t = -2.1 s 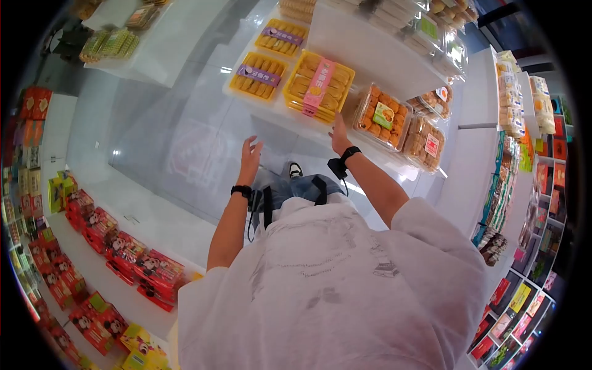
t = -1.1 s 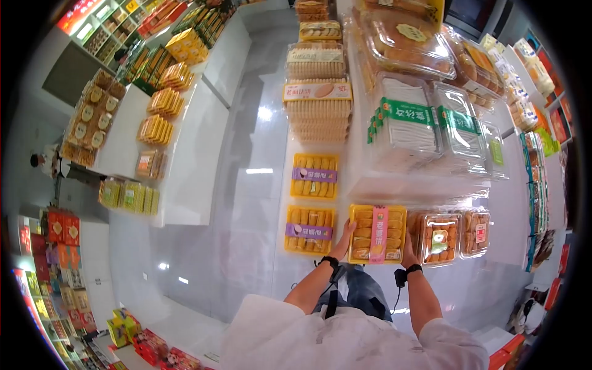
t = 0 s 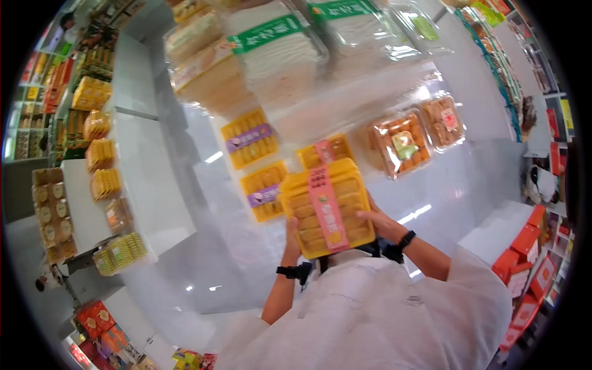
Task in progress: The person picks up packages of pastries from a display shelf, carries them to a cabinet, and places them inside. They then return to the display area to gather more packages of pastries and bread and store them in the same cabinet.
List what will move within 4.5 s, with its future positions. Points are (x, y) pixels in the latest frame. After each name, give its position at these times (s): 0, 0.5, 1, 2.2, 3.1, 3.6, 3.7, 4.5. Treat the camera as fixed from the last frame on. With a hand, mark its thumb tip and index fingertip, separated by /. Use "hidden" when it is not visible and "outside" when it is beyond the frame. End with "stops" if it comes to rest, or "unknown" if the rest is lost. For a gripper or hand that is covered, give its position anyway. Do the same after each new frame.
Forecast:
yellow pastry boxes with pink label: (327, 208) (351, 248) (440, 268) (527, 149) (485, 42) (432, 35) (418, 42) (376, 84)
left hand: (292, 216)/(305, 208) (312, 248)/(320, 233) (419, 266)/(421, 251) (526, 131)/(522, 131) (477, 44)/(474, 44) (431, 43)/(424, 45) (418, 49)/(410, 52) (379, 90)/(372, 93)
right hand: (358, 213)/(361, 187) (382, 255)/(378, 223) (458, 273)/(454, 250) (532, 158)/(525, 152) (492, 37)/(480, 34) (436, 22)/(423, 25) (418, 28)/(405, 32) (375, 71)/(362, 75)

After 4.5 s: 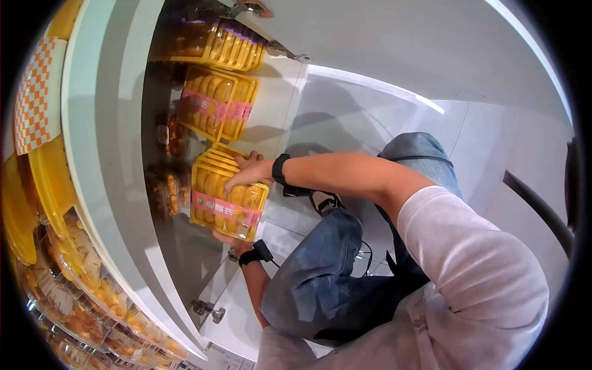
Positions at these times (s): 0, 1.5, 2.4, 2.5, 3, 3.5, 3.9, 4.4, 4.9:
yellow pastry boxes with pink label: (227, 202) (233, 196) (233, 200) (231, 201) (229, 202) (179, 145) (201, 105) (207, 104) (208, 104)
short stack of yellow pastry boxes with pink label: (215, 105) (213, 101) (243, 115) stops
left hand: (206, 223)/(214, 201) (224, 221)/(231, 214) (221, 219)/(225, 213) (222, 219)/(225, 213) (219, 218)/(225, 209) (175, 164)/(183, 156) (195, 119)/(201, 117) (197, 116)/(203, 116) (212, 192)/(214, 197)
right hand: (228, 190)/(237, 151) (222, 100)/(228, 106) (224, 135)/(237, 133) (228, 168)/(238, 155) (236, 202)/(239, 172) (194, 139)/(204, 105) (214, 91)/(226, 71) (221, 87)/(229, 71) (247, 174)/(248, 157)

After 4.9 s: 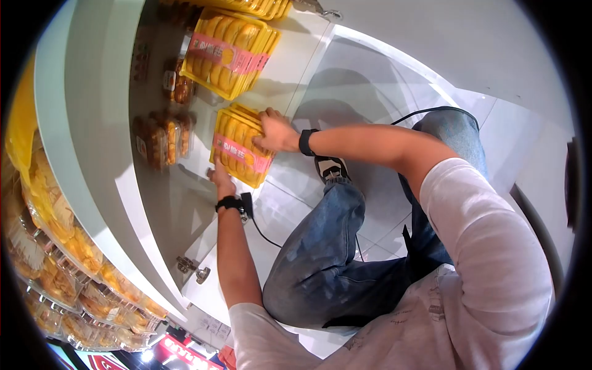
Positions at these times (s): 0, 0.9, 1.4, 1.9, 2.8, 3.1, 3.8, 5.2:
yellow pastry boxes with pink label: (241, 148) (179, 137) (200, 51) (206, 50) (206, 50) (206, 50) hidden hidden
single yellow pastry box with pink label: hidden (252, 144) (252, 144) (252, 144) (202, 157) (167, 113) (201, 52) (194, 52)
left hand: (215, 149)/(217, 155) (187, 153)/(188, 146) (194, 79)/(197, 86) (183, 111)/(191, 105) (210, 186)/(203, 179) (173, 146)/(163, 138) (179, 90)/(185, 76) (207, 89)/(227, 71)
right hand: (255, 132)/(259, 114) (206, 124)/(209, 85) (220, 44)/(238, 17) (239, 59)/(253, 39) (230, 148)/(222, 132) (178, 85)/(175, 67) (242, 25)/(263, 12) (283, 10)/(269, 19)

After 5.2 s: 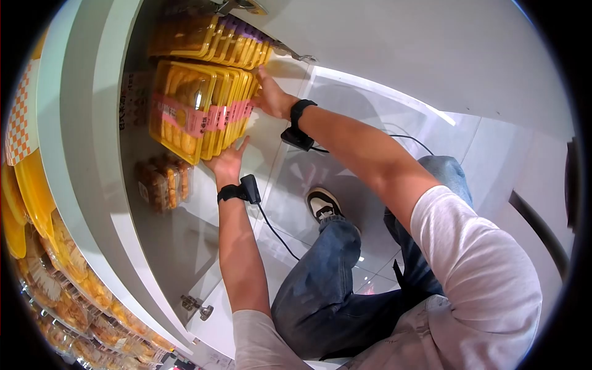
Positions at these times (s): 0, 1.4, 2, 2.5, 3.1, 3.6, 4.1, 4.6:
left hand: (199, 141)/(217, 123) (291, 297)/(293, 295) outside outside outside outside outside (170, 347)/(173, 344)
right hand: (259, 60)/(250, 68) (509, 175)/(512, 186) unknown

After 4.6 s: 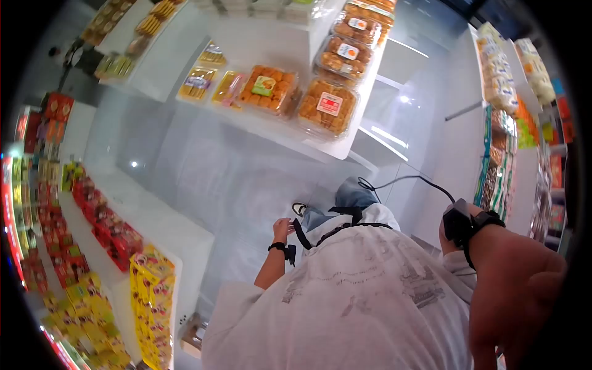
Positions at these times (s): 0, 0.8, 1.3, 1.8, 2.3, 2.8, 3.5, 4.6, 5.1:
clear bread box with red label: hidden hidden hidden hidden hidden hidden (324, 107) (419, 91) (422, 99)
left hand: (289, 216)/(290, 216) (348, 198)/(348, 200) (384, 184)/(382, 185) (421, 147)/(419, 147) (419, 118)/(417, 118) (380, 118)/(374, 126) (321, 116)/(317, 131) (437, 104)/(420, 112) (437, 104)/(426, 110)

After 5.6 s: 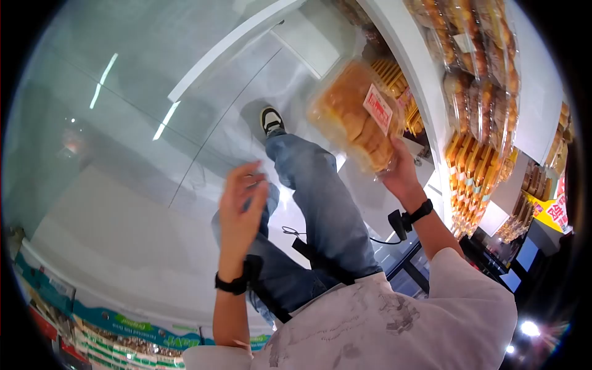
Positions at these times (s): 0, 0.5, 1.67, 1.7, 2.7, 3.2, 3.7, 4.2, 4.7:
clear bread box with red label: (358, 116) (339, 44) (336, 31) (336, 31) (336, 31) (336, 31) (336, 31) hidden hidden
clear bread box with red label: outside outside outside outside hidden (396, 9) (349, 99) (348, 40) (339, 31)
left hand: (264, 186)/(256, 163) (201, 103)/(178, 94) (192, 93)/(195, 93) (193, 93)/(195, 93) (196, 92)/(190, 92) (200, 92)/(196, 89) (195, 90)/(190, 89) (194, 87)/(193, 91) (189, 89)/(189, 93)
right hand: (392, 133)/(374, 126) (354, 52)/(349, 48) (384, 31)/(378, 19) (404, 25)/(396, 11) outside (455, 124)/(449, 127) (383, 140)/(382, 140) (370, 69)/(370, 70) (365, 48)/(364, 45)

